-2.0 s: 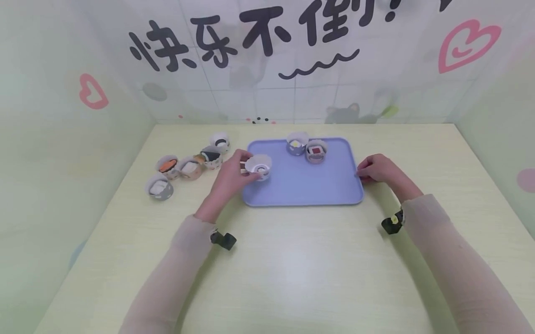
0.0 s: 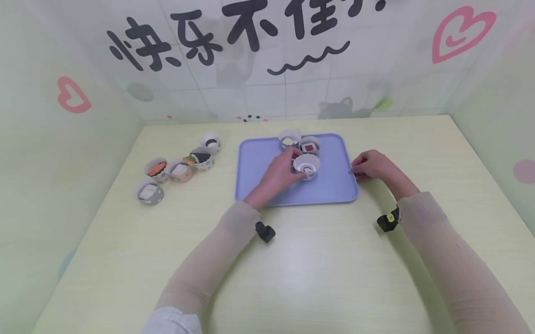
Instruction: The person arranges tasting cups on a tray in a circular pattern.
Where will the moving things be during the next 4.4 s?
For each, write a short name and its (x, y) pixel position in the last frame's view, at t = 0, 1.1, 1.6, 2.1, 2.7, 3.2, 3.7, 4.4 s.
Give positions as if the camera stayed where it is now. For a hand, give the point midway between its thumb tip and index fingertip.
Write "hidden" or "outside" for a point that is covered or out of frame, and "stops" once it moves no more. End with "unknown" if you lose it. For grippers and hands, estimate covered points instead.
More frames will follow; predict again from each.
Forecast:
left hand: (297, 164) (298, 164) (294, 165) (292, 162) (275, 168) (243, 168) (202, 161) (148, 163)

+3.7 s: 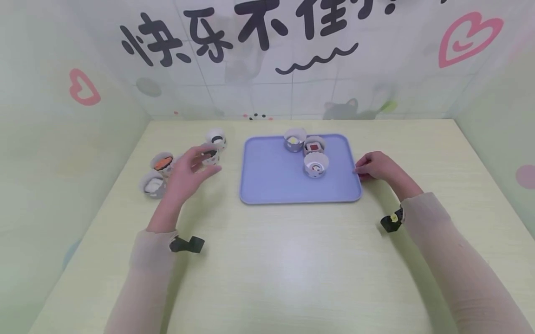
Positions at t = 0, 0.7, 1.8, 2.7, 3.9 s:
left hand: (209, 157) (156, 157) (140, 175) (147, 183) (148, 174)

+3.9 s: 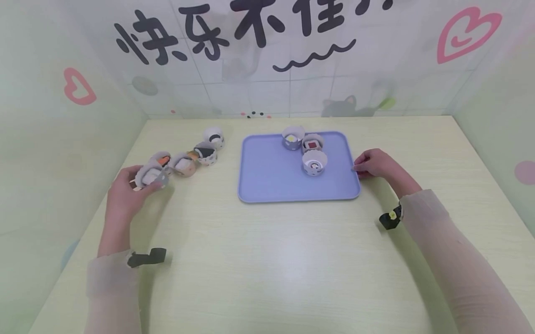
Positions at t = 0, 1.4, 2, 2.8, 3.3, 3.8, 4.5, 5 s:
gray dotted cup with white sushi: (152, 178) (212, 173) (247, 177) (279, 184) (290, 183) (300, 180) (310, 179) (311, 179)
left hand: (145, 174) (205, 171) (241, 176) (274, 183) (285, 182) (291, 179) (297, 178) (298, 178)

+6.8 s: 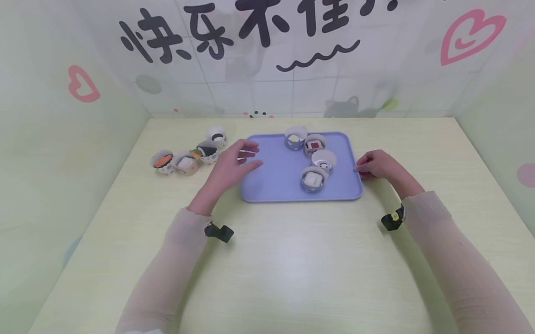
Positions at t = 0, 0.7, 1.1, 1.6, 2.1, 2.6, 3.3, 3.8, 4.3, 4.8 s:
left hand: (253, 154) (223, 146) (196, 141) (169, 136) (152, 141) (149, 147) (151, 157) (154, 159) (154, 159) (149, 157)

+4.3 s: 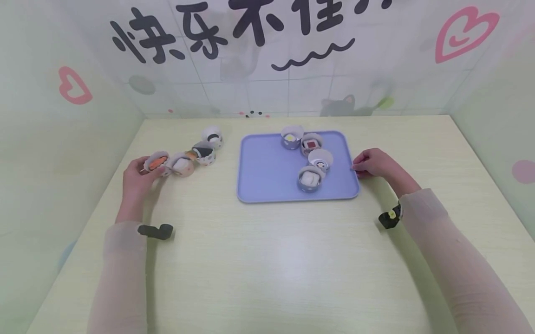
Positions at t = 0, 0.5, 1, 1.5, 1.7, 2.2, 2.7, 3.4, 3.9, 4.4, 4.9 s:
cup with orange roe sushi: (157, 164) (153, 162) (149, 155) (155, 149) (164, 147) (187, 145) (210, 149) (239, 161) (260, 171) (280, 181) (284, 181)
left hand: (149, 161) (143, 159) (139, 152) (145, 145) (154, 143) (178, 141) (201, 146) (231, 157) (252, 168) (273, 179) (277, 178)

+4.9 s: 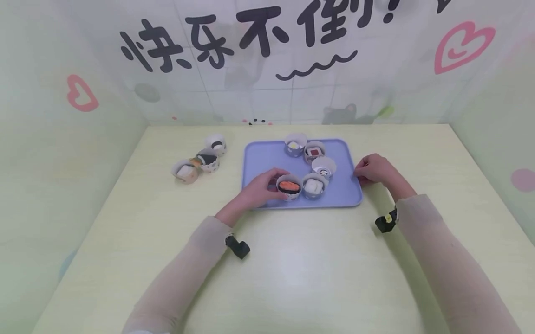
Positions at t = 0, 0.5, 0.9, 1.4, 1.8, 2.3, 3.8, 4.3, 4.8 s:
left hand: (282, 185) (281, 183) (281, 183) (283, 186) (283, 187) (279, 187) (235, 171) (209, 160) (185, 154)

